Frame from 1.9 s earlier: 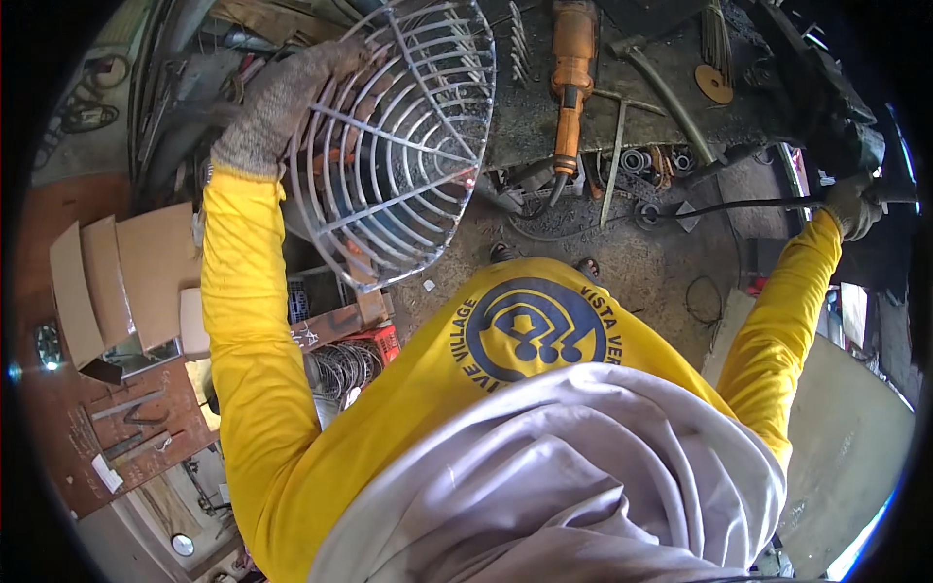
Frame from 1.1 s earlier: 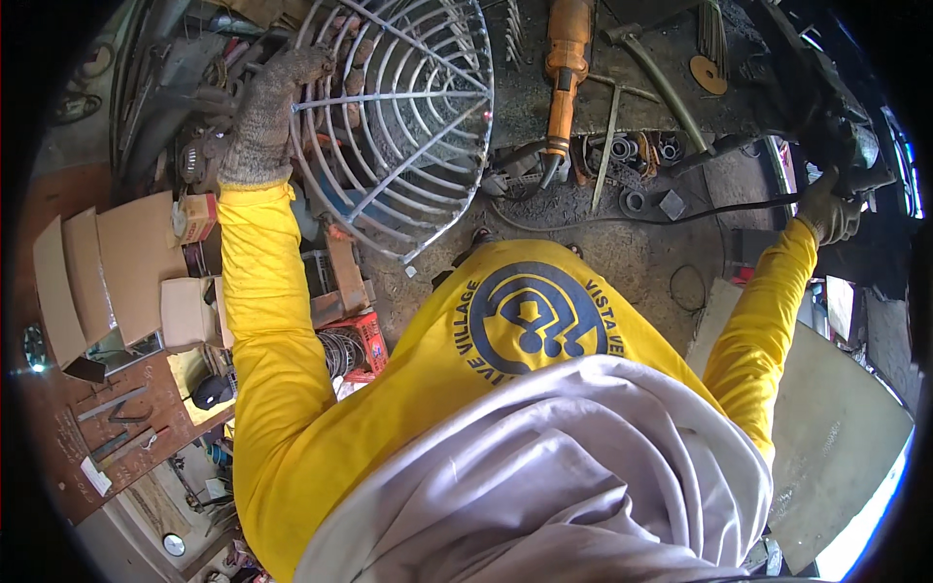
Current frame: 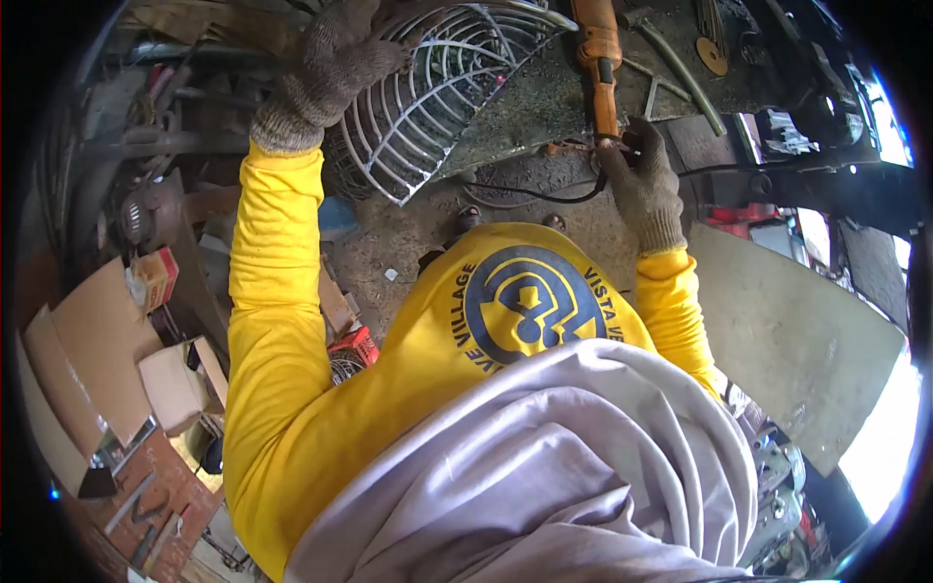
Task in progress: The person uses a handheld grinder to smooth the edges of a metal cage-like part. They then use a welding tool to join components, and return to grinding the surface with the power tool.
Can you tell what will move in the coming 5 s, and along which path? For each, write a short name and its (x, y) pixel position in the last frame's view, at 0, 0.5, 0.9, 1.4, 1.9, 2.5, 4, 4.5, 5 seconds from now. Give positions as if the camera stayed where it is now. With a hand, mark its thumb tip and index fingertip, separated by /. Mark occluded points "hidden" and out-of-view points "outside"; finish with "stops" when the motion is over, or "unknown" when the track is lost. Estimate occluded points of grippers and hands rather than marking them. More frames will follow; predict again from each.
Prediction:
curved metal wire cage: (434, 85) (410, 90) (425, 84) (416, 90) (399, 122) (396, 147) (431, 144) (430, 146) (443, 145)
metal chipping hammer: (652, 92) (652, 92) (652, 92) (652, 92) (652, 92) (688, 125) (513, 170) (521, 169) (554, 164)
orange angle grinder: (599, 51) (597, 49) (596, 49) (591, 60) (578, 56) (575, 83) stops
left hand: (387, 46)/outside (386, 64)/(420, 0) (369, 45)/(381, 13) (408, 34)/(426, 4) (383, 36)/(410, 5) (381, 68)/(394, 44) (438, 42)/(442, 29) (445, 38)/(444, 28) (444, 38)/(451, 23)
right hand: (598, 145)/(632, 126) (587, 128)/(632, 122) (594, 120)/(616, 125) (603, 114)/(586, 106) (599, 109)/(630, 113) (660, 157)/(655, 160) (540, 238)/(550, 197) (548, 235)/(555, 197) (565, 229)/(579, 195)

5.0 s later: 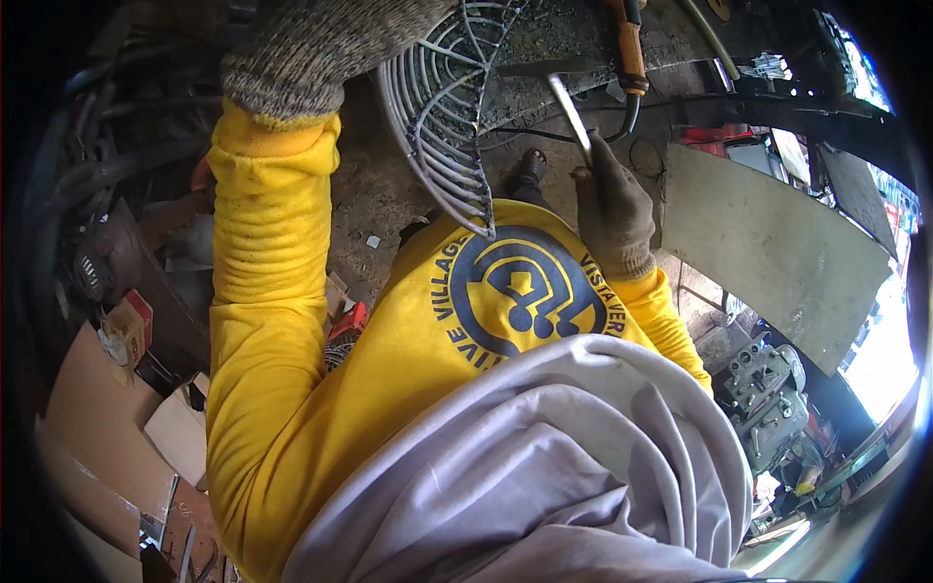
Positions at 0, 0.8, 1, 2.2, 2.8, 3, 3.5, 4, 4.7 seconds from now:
curved metal wire cage: (442, 102) (480, 120) (481, 122) (472, 89) (484, 87) (478, 83) (446, 72) (393, 74) (372, 88)
metal chipping hammer: (567, 106) (546, 106) (553, 117) (663, 114) (701, 94) (686, 88) (670, 72) (650, 55) (650, 55)
left hand: outside outside outside outside (425, 9)/outside (429, 10)/outside outside (325, 25)/outside (287, 63)/(283, 18)
right hand: (577, 172)/(588, 135) (573, 173)/(579, 131) (579, 175)/(592, 130) (644, 170)/(639, 147) (690, 109)/(677, 104) (675, 99)/(663, 94) (661, 63)/(661, 56) (778, 71)/(791, 105) (814, 95)/(820, 101)

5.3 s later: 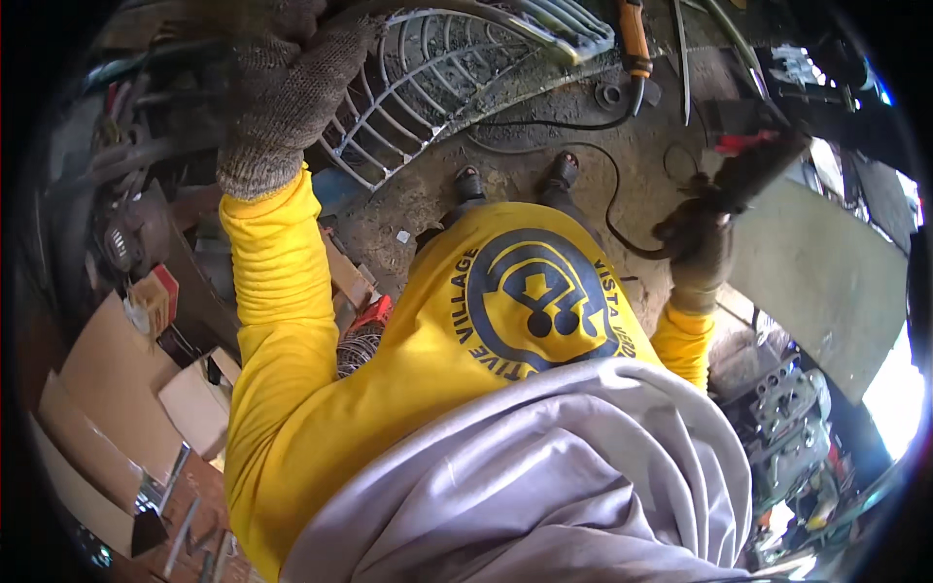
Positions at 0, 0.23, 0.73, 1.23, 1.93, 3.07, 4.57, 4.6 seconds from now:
curved metal wire cage: (423, 73) (430, 82) (425, 93) (409, 88) (421, 91) (419, 94) (413, 101) (409, 105)
welding electrode holder: (746, 175) (657, 210) (578, 167) (574, 158) (566, 157) (575, 159) (583, 166) (582, 166)
left hand: (353, 27)/outside (397, 21)/outside (433, 2)/outside outside outside (448, 5)/outside outside outside
right hand: (723, 200)/(710, 177) (609, 245)/(611, 216) (543, 223)/(564, 195) (539, 215)/(566, 188) (532, 213)/(563, 182) (537, 215)/(577, 176) (549, 209)/(579, 161) (548, 212)/(581, 165)

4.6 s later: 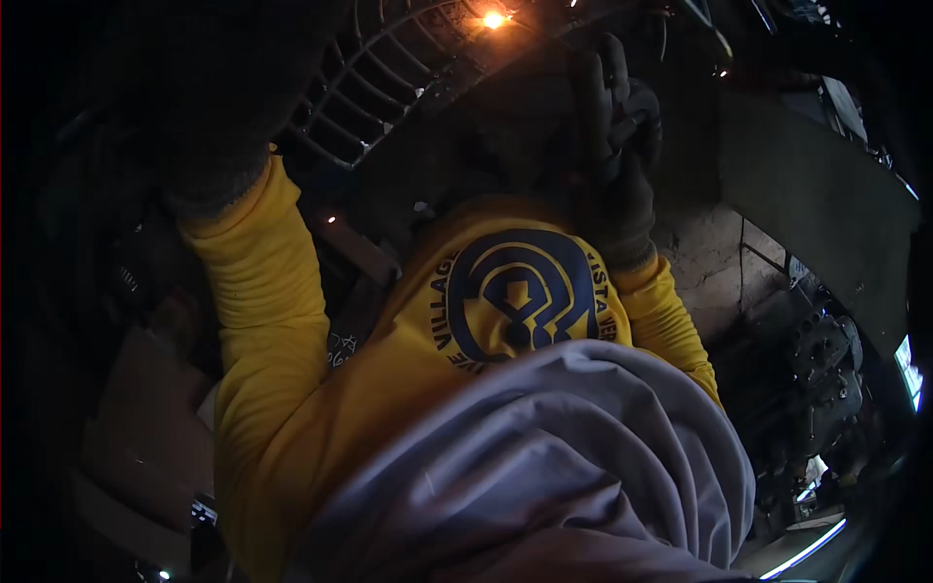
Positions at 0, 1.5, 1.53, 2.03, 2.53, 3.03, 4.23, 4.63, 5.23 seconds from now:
curved metal wire cage: (376, 66) (383, 58) (378, 61) (383, 47) (388, 53) (381, 55) (384, 1) outside outside
welding electrode holder: (604, 109) (615, 106) (613, 106) (612, 103) (600, 114) (640, 140) hidden hidden hidden
right hand: (571, 165)/(602, 108) (564, 171)/(595, 119) (565, 171)/(599, 118) (566, 168)/(607, 127) (562, 178)/(597, 137) (589, 182)/(629, 158) unknown

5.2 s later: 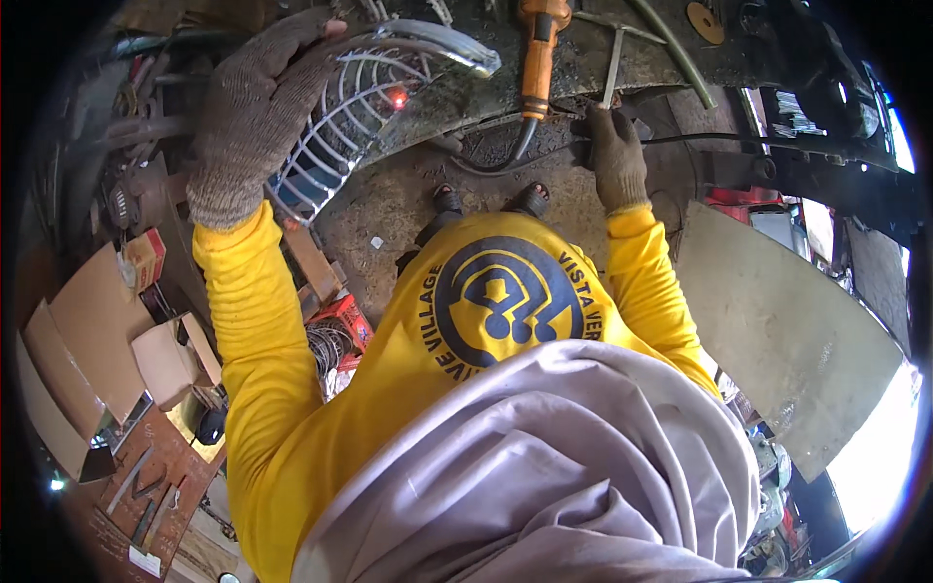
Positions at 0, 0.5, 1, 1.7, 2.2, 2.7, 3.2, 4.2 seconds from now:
curved metal wire cage: (357, 109) (353, 121) (328, 141) (312, 192) (464, 116) (458, 123) (318, 172) (334, 164)
metal chipping hammer: (614, 66) (623, 140) (415, 168) (404, 162) (443, 171) (438, 159) (432, 174) (428, 161)
left hand: (322, 59)/(324, 24) (361, 24)/(359, 19) (338, 24)/(343, 16) (388, 52)/(386, 20) (366, 125)/(402, 55) (373, 67)/(385, 35) (379, 50)/(376, 39) (379, 41)/(380, 15)
right hand: (598, 106)/(591, 108) (640, 181)/(625, 156) (469, 213)/(482, 178) (467, 208)/(479, 173) stops

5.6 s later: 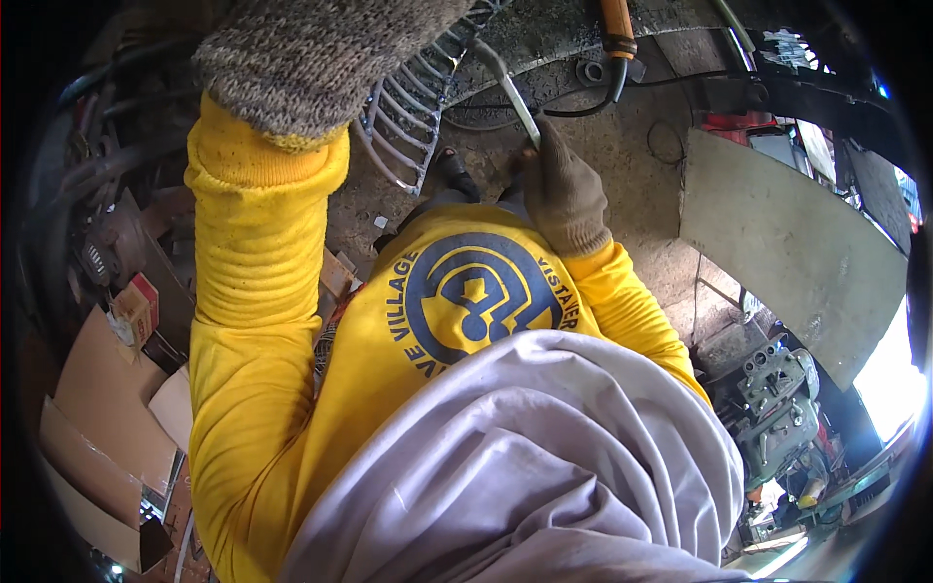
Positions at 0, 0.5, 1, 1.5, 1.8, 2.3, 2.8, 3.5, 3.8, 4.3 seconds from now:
curved metal wire cage: (415, 99) (420, 112) (429, 101) (421, 102) (410, 79) (408, 75) (405, 77) (413, 111) (411, 96) (410, 112)
metal chipping hammer: (515, 96) (523, 90) (538, 100) (516, 90) (587, 81) (561, 91) (582, 87) (516, 102) (524, 114) (537, 133)
right hand: (530, 161)/(545, 113) (526, 161)/(540, 115) (524, 158)/(538, 113) (527, 156)/(538, 113) (562, 152)/(566, 121) (534, 157)/(535, 129) (558, 154)/(556, 129) (526, 176)/(542, 126) (530, 182)/(538, 139) (529, 190)/(542, 140)

